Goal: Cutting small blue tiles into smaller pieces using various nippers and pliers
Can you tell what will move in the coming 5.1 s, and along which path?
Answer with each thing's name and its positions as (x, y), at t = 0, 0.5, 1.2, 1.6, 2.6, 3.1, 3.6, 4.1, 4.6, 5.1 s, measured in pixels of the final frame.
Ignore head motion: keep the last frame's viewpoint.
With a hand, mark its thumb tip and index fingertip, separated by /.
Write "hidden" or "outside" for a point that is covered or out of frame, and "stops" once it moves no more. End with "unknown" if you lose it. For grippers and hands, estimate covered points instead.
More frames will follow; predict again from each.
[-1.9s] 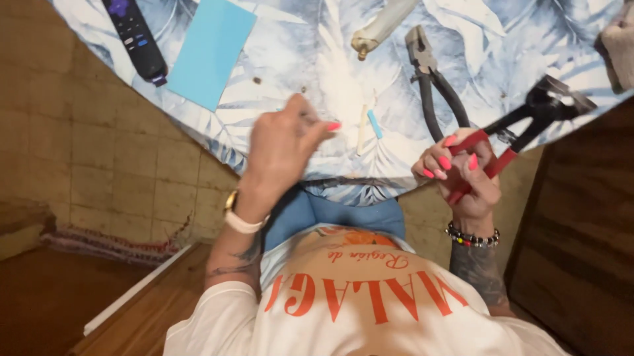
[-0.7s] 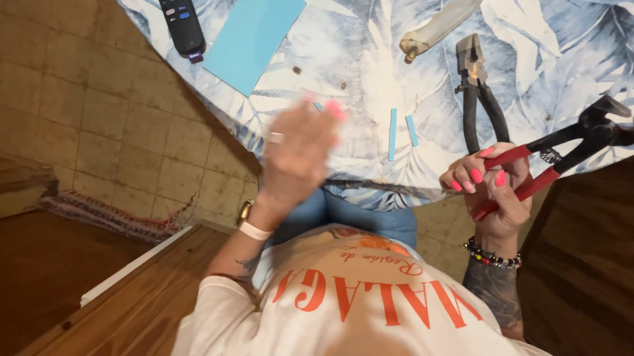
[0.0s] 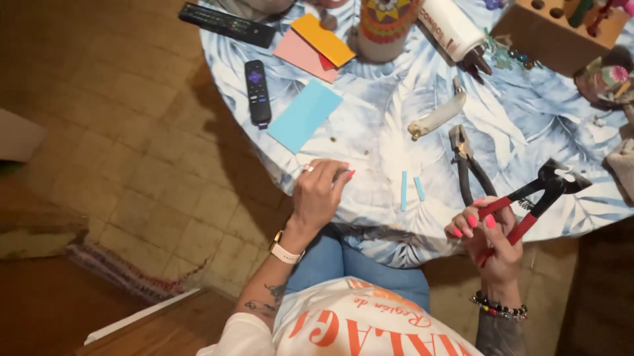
red-handled tile nippers: (530, 201) (529, 203) (529, 199) (530, 200) (531, 197) (539, 222) (521, 189) (545, 163) (550, 166) (550, 166)
tiny blue tile shard: (348, 169) (314, 173) (307, 175) (309, 180) hidden hidden hidden hidden hidden hidden
longer thin blue tile strip: (403, 191) (403, 191) (403, 191) (403, 191) (403, 191) (403, 191) (403, 191) (403, 191) (407, 181) (416, 164)
shorter thin blue tile strip: (419, 189) (419, 189) (419, 189) (419, 189) (419, 189) (419, 189) (419, 189) (419, 189) (418, 195) (426, 166)
left hand: (353, 173)/(347, 168) (311, 179)/(310, 169) (305, 177)/(309, 172) (314, 184)/(311, 174) (294, 19)/(303, 13) unknown
right hand: (486, 220)/(475, 206) (482, 225)/(474, 213) (477, 229)/(472, 211) (476, 227)/(470, 211) (480, 215)/(471, 198) (489, 217)/(478, 238) (510, 200)/(475, 192) (520, 169)/(563, 153) (407, 191)/(414, 179) (418, 169)/(430, 165)

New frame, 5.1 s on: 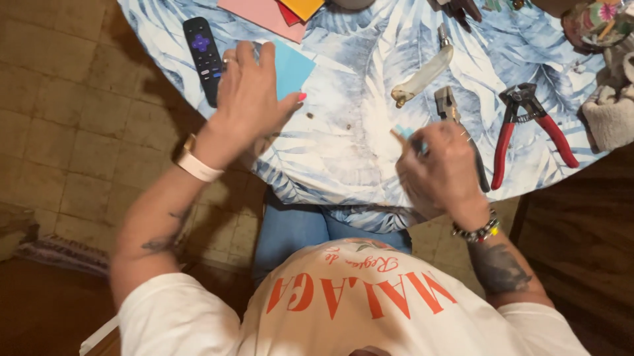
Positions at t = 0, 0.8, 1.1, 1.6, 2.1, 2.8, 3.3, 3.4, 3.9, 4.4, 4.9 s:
large light blue rectangular tile: (280, 79) (333, 137) (339, 145) stops
clear-handled glass cutter: (424, 74) (416, 83) (430, 87) (436, 130) (446, 142) (402, 182) (400, 179) (399, 179) (398, 177) (399, 180) (397, 183)
longer thin blue tile strip: (401, 135) hidden hidden (459, 85) stops
shorter thin blue tile strip: (411, 136) hidden hidden (469, 84) stops
left hand: (300, 94)/(270, 47) (342, 159)/(357, 109) (342, 173)/(361, 128) (378, 221)/(377, 172) (384, 201)/(368, 135) (330, 177)/(291, 127) (318, 175)/(289, 131) (315, 174)/(289, 133) (314, 177)/(288, 133) (314, 178)/(286, 130) (316, 185)/(285, 133)
right hand: (405, 145)/(418, 141) (418, 57)/(450, 51) (433, 57)/(441, 57) (427, 108)/(425, 111) (436, 130)/(432, 131) (407, 189)/(405, 174) (397, 184)/(396, 172) (397, 182)/(395, 171) (393, 181)/(394, 171) (396, 185)/(397, 172) (393, 188)/(403, 178)

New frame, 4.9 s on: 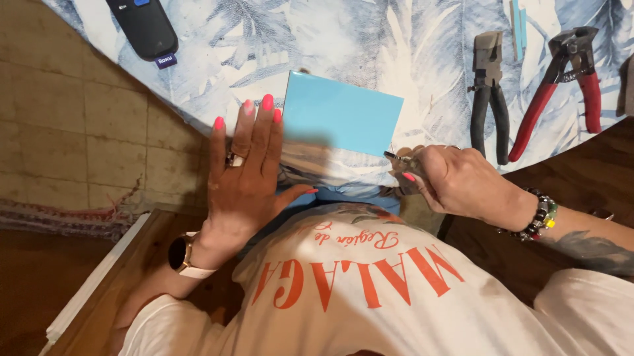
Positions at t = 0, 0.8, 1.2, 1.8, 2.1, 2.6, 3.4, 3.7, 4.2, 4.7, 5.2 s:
clear-handled glass cutter: (414, 163) (412, 165) (408, 163) (405, 163) (402, 162) (400, 161) (392, 159) (391, 159) (386, 158) (378, 157) (372, 154)
left hand: (324, 187)/(277, 113) (324, 190)/(276, 117) (323, 192)/(277, 118) (321, 194)/(277, 119) (320, 193)/(277, 119) (318, 197)/(278, 118) (315, 197)/(275, 117) (320, 193)/(276, 116) (315, 192)/(275, 115) (312, 190)/(273, 118) (308, 190)/(273, 119)
right hand: (414, 175)/(426, 163) (411, 175)/(426, 165) (409, 175)/(425, 164) (405, 174)/(422, 165) (406, 172)/(418, 162) (404, 173)/(414, 161) (398, 169)/(408, 158) (397, 170)/(408, 158) (391, 168)/(405, 159) (384, 167)/(397, 158) (377, 165)/(392, 157)

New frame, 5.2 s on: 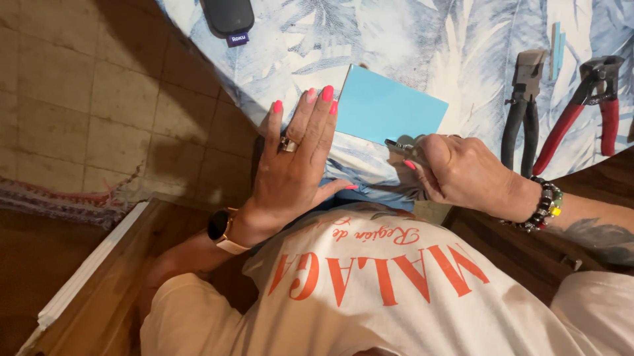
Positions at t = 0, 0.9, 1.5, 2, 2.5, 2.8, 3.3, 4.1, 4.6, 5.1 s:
clear-handled glass cutter: (414, 152) (401, 147) (394, 145) (389, 143) (380, 140) (373, 139) (367, 137) (437, 151) (452, 171) (492, 186)
left hand: (350, 182)/(335, 107) (348, 183)/(334, 103) (343, 185)/(329, 106) (345, 185)/(332, 100) (346, 193)/(329, 100) (346, 193)/(331, 103) (344, 193)/(333, 105) (330, 168)/(317, 120) (351, 168)/(352, 126) (376, 152)/(403, 93)
right hand: (419, 164)/(435, 157) (406, 158)/(421, 151) (396, 157)/(417, 151) (395, 154)/(409, 147) (389, 151)/(395, 139) (380, 149)/(391, 140) (371, 148)/(381, 137) (450, 167)/(460, 142) (459, 186)/(469, 168) (506, 199)/(519, 185)

